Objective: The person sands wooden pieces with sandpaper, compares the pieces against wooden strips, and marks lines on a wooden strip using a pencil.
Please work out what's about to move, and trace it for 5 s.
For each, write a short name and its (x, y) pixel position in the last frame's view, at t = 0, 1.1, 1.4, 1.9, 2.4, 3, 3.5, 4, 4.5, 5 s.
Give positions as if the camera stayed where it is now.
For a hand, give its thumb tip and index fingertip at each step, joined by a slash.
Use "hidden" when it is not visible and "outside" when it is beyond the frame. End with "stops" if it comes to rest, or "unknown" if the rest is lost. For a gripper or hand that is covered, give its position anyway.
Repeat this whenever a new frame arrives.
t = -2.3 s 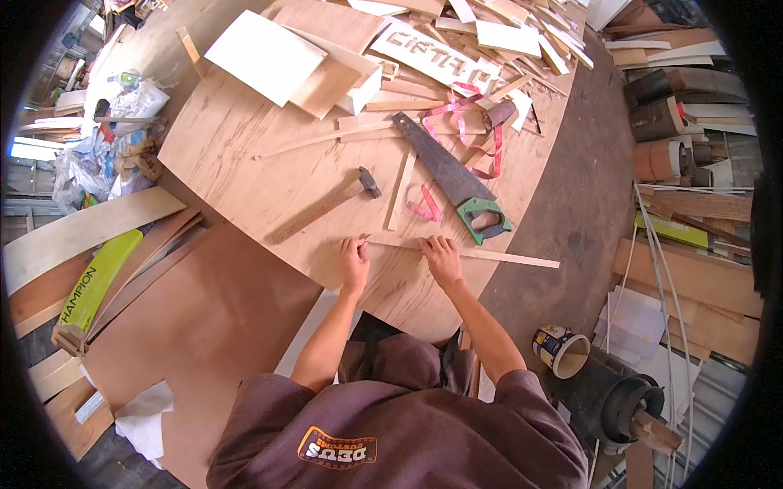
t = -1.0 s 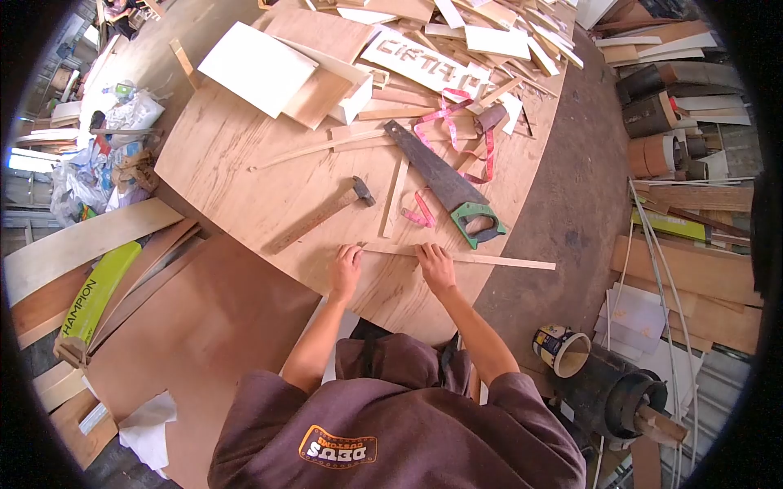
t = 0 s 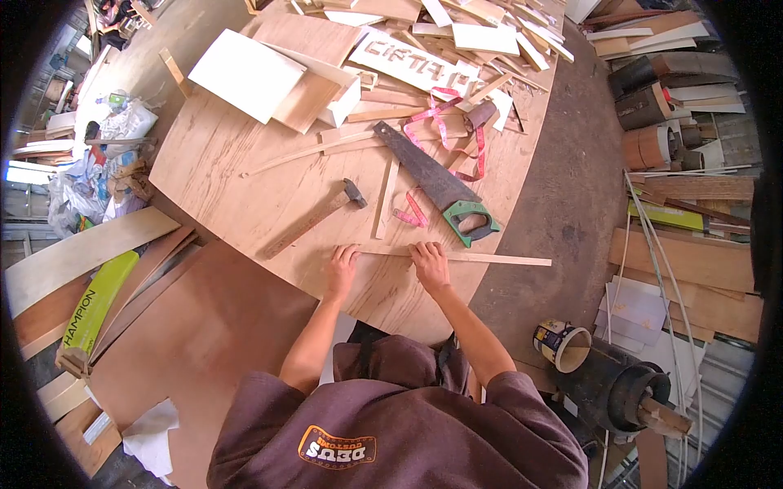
dark pencil: (517, 116) (517, 116) (517, 116) (517, 116) (517, 116) (519, 115) (576, 214) (560, 332) (484, 295) (435, 267)
left hand: (357, 253)/(355, 246) (487, 285)/(485, 282) (563, 280)/(558, 278) (556, 227)/(552, 226) (548, 165)/(545, 165) (530, 133)/(524, 132) (558, 223)/(550, 213) (541, 348)/(539, 347) (446, 356)/(438, 350) (377, 286)/(370, 282)
right hand: (417, 258)/(411, 246) (514, 290)/(514, 279) (576, 287)/(578, 278) (580, 226)/(579, 215) (555, 164)/(548, 154) (528, 127)/(522, 123) (582, 220)/(578, 216) (548, 355)/(537, 351) (462, 309)/(450, 304) (417, 271)/(417, 263)

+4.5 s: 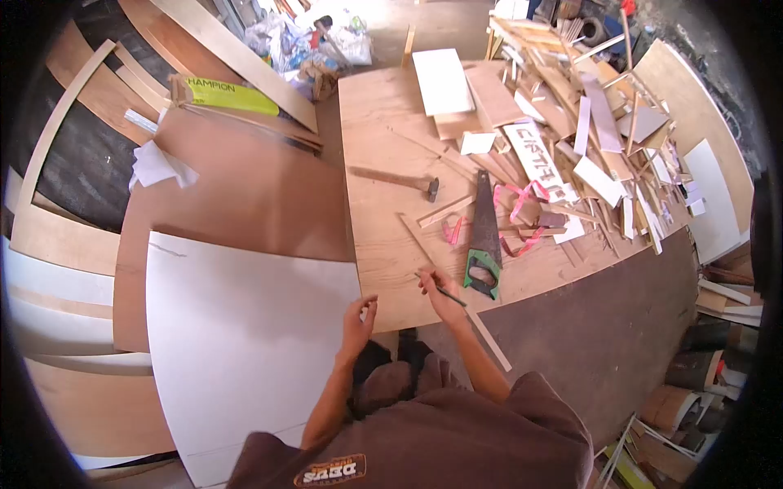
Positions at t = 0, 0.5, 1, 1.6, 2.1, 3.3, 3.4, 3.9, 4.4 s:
dark pencil: (442, 291) (432, 254) (408, 224) (410, 229) (409, 233) (414, 223) (428, 212) (422, 202) (420, 204)
left hand: (376, 308)/(377, 300) (391, 238)/(389, 233) (398, 224)/(397, 215) (398, 225)/(397, 216) (397, 226)/(397, 217) (405, 222)/(396, 216) (405, 223)/(396, 216) (405, 226)/(397, 220) (405, 226)/(398, 223)
right hand: (420, 276)/(417, 270) (420, 244)/(425, 243) (403, 223)/(408, 213) (405, 226)/(409, 219) (408, 230)/(410, 222) (412, 222)/(412, 212) (415, 215)/(415, 210) (410, 205)/(413, 211) (409, 206)/(410, 210)

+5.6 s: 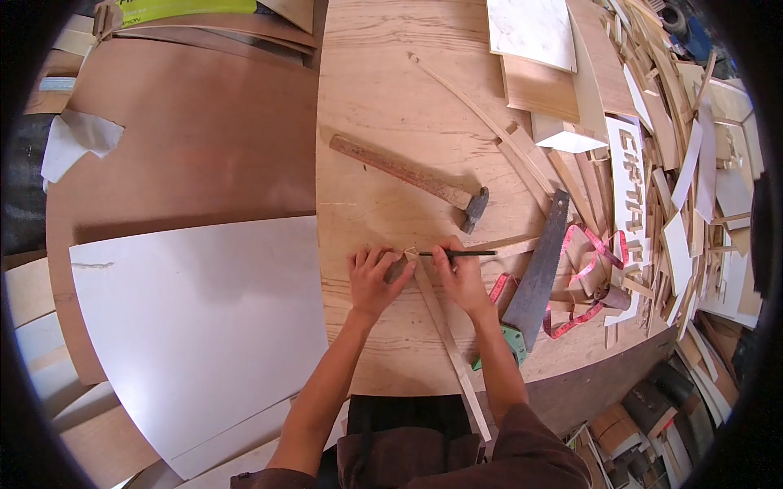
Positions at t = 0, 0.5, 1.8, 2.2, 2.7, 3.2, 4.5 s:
short wooden strip: (429, 297) (430, 297) (430, 299) (430, 298) (432, 299) (433, 305) (466, 398)
long wooden strip: (450, 345) (451, 346) (450, 348) (450, 346) (454, 352) (453, 359) (449, 371)
dark pencil: (458, 253) (446, 254) (452, 256) (443, 253) (446, 258) (450, 308) (448, 401)
left hand: (410, 265)/(399, 257) (410, 265)/(401, 258) (409, 265)/(399, 258) (411, 264)/(400, 258) (411, 265)/(401, 257) (412, 263)/(400, 257) (413, 338)/(433, 336)
right hand: (434, 251)/(435, 250) (423, 252)/(425, 250) (429, 253)/(430, 252) (426, 251)/(427, 249) (427, 252)/(429, 254) (436, 296)/(445, 287) (457, 387)/(466, 387)

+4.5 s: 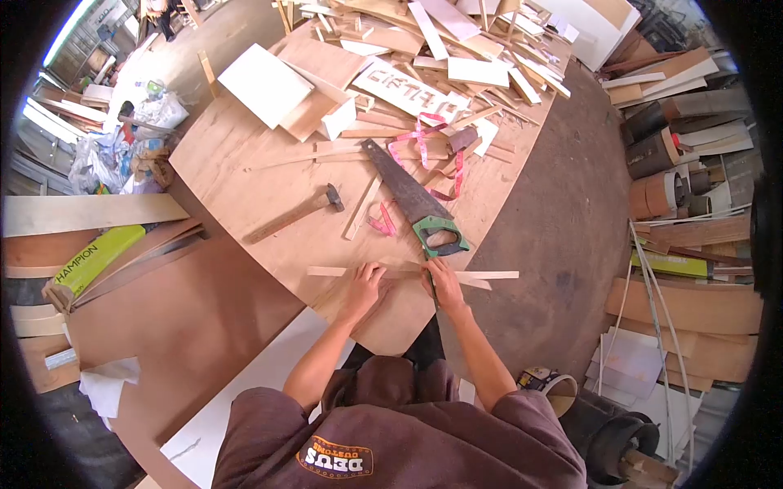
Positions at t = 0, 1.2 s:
long wooden strip: (412, 274) (385, 264)
right hand: (426, 275)/(427, 268) (399, 273)/(406, 265)

